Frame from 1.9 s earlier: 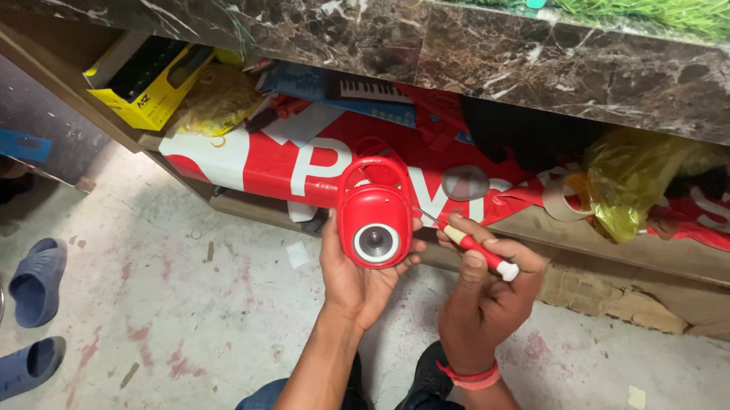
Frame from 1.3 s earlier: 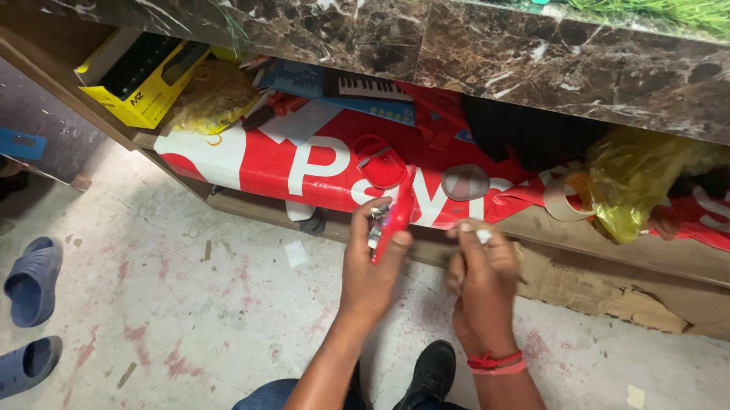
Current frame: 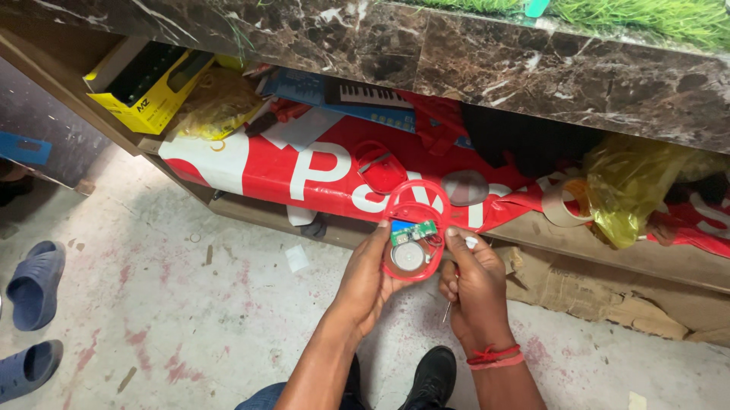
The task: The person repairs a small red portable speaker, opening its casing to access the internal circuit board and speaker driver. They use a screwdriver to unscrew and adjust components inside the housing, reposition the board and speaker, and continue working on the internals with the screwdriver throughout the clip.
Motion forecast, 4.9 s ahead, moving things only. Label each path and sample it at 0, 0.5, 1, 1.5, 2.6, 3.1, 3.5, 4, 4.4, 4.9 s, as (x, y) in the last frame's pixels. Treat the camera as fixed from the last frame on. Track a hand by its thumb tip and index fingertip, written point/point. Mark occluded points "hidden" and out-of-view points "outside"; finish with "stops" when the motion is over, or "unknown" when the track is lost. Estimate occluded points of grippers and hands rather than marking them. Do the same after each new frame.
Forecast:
red portable speaker housing: (414, 230) (397, 216) (395, 210) (398, 210) (408, 217) (397, 218) stops
red and white screwdriver: (467, 252) (460, 249) (448, 254) (448, 255) (457, 257) (455, 258) (447, 262) stops
small green circuit board: (414, 232) (403, 213) (402, 209) (405, 207) (423, 229) (429, 231) (416, 234) (411, 231) stops
left hand: (382, 221)/(415, 226) (376, 217)/(400, 211) (375, 221)/(390, 215) (377, 220)/(394, 215) (397, 239)/(406, 222) (373, 229)/(397, 206) (359, 223)/(388, 210) (367, 222)/(389, 201) (389, 240)/(390, 201) (386, 240)/(392, 199)
right hand: (453, 234)/(446, 235) (434, 238)/(432, 233) (402, 263)/(428, 218) (405, 258)/(427, 223) (412, 251)/(438, 215) (420, 255)/(442, 208) (407, 259)/(433, 212) (403, 260)/(428, 220) stops

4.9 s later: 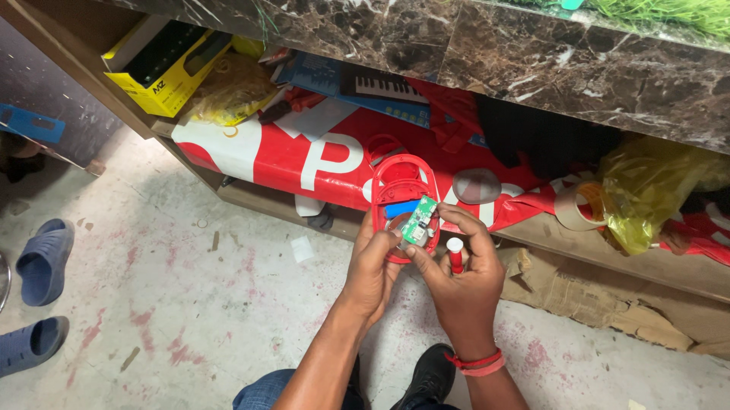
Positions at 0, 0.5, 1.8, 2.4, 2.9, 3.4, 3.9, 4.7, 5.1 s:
red portable speaker housing: (404, 208) (404, 208) (411, 221) (406, 219) (405, 218) (401, 216) (402, 216) (410, 217) (416, 220)
small green circuit board: (419, 222) (419, 220) (416, 214) (412, 210) (413, 210) (408, 208) (410, 208) (414, 215) (423, 220)
left hand: (396, 234)/(404, 193) (397, 237)/(403, 194) (387, 224)/(419, 218) (383, 214)/(414, 215) (389, 214)/(405, 205) (381, 213)/(402, 206) (383, 213)/(403, 204) (392, 231)/(407, 207) (406, 229)/(415, 209)
right hand: (413, 250)/(440, 215) (411, 252)/(439, 219) (446, 251)/(442, 217) (431, 242)/(434, 234) (435, 250)/(433, 229) (430, 250)/(428, 232) (427, 249)/(427, 229) (435, 248)/(431, 229) (423, 245)/(430, 225)

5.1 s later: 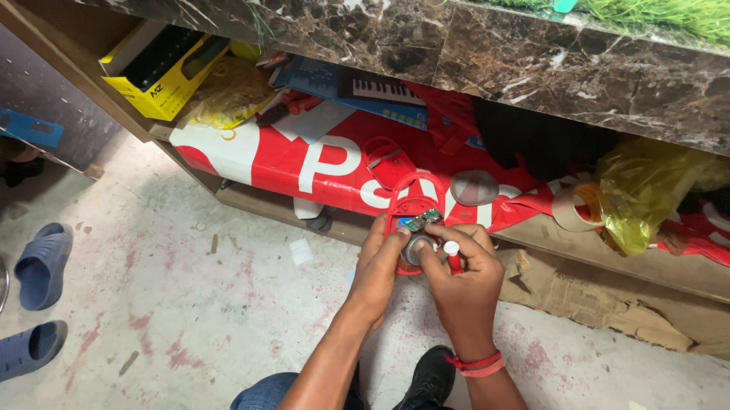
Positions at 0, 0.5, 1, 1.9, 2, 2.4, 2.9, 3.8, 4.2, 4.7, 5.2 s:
red portable speaker housing: (414, 222) (422, 216) (409, 223) (391, 214) (391, 214) (392, 211) (390, 212) (392, 212) (392, 213) (395, 212) (406, 216)
red and white screwdriver: (453, 257) (454, 255) (455, 252) (462, 254) (464, 254) (468, 252) (467, 253) (469, 254) (468, 253) (468, 252) (464, 258)
left hand: (404, 231)/(413, 211) (420, 242)/(416, 215) (397, 228)/(410, 206) (404, 230)/(400, 204) (410, 236)/(402, 202) (421, 241)/(405, 203) (420, 242)/(401, 200) (421, 244)/(405, 205) (422, 243)/(408, 205) (419, 247)/(404, 201) (420, 251)/(408, 199)
right hand: (421, 247)/(427, 227) (427, 246)/(433, 237) (431, 239)/(432, 234) (434, 242)/(437, 226) (436, 241)/(436, 226) (442, 238)/(437, 228) (438, 240)/(446, 225) (439, 240)/(441, 227) (439, 239)/(441, 232) (437, 239)/(440, 232) (433, 247)/(435, 239)

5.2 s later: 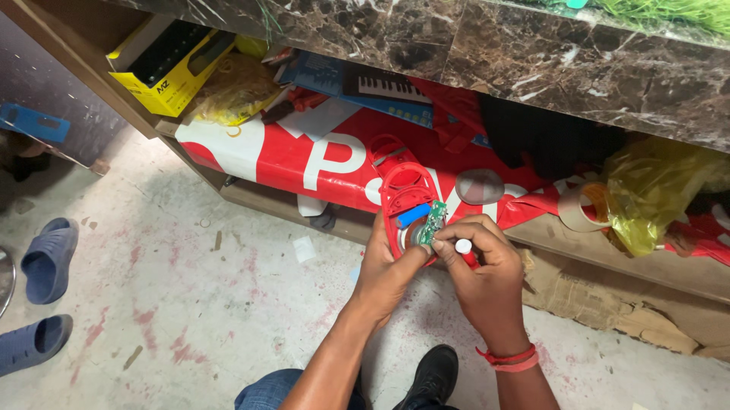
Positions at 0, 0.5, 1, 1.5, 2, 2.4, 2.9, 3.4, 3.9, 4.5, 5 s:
left hand: (424, 249)/(413, 197) (422, 247)/(415, 199) (423, 248)/(417, 200) (424, 250)/(417, 200) (421, 247)/(417, 201) (422, 246)/(415, 199) (421, 247)/(415, 201) (420, 244)/(415, 201) (420, 245)/(415, 200) (418, 246)/(417, 202) (394, 226)/(414, 203)

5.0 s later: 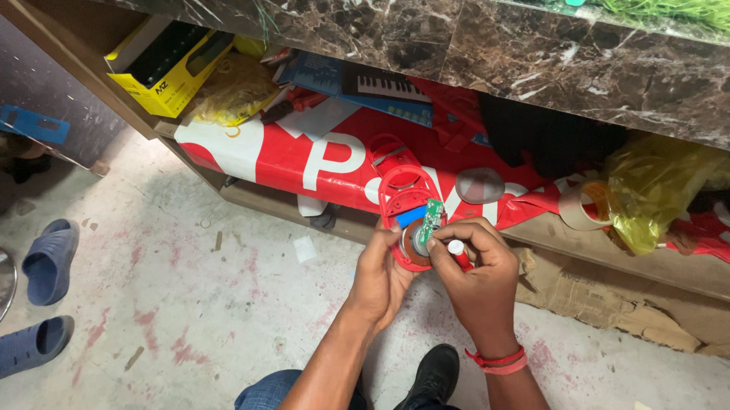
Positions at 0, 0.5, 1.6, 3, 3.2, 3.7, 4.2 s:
red and white screwdriver: (461, 257) (455, 260) (465, 257) (469, 257) (469, 258) (477, 257) (481, 254)
left hand: (394, 226)/(414, 203) (401, 235)/(413, 202) (416, 238)/(410, 196) (423, 246)/(412, 193) (423, 246)/(414, 196) (427, 244)/(418, 200) (430, 239)/(417, 197)

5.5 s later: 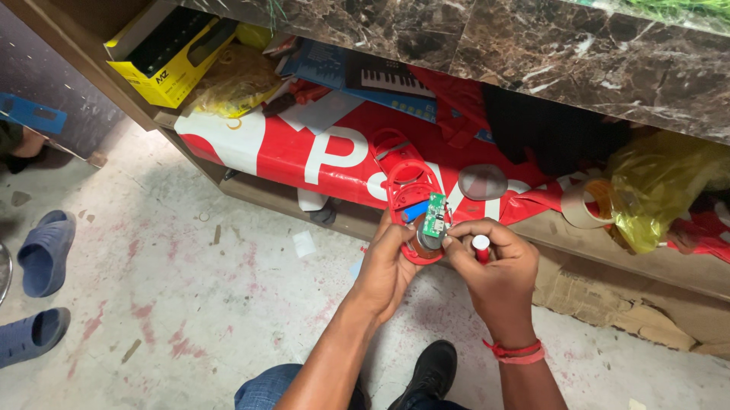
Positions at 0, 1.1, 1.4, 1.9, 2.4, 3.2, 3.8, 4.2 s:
red and white screwdriver: (481, 249) (474, 256) (475, 254) (475, 256) (471, 258) stops
left hand: (410, 229)/(421, 195) (433, 247)/(425, 193) (430, 246)/(423, 194) (433, 244)/(425, 193) (431, 243)/(427, 195) (427, 239)/(427, 196) stops

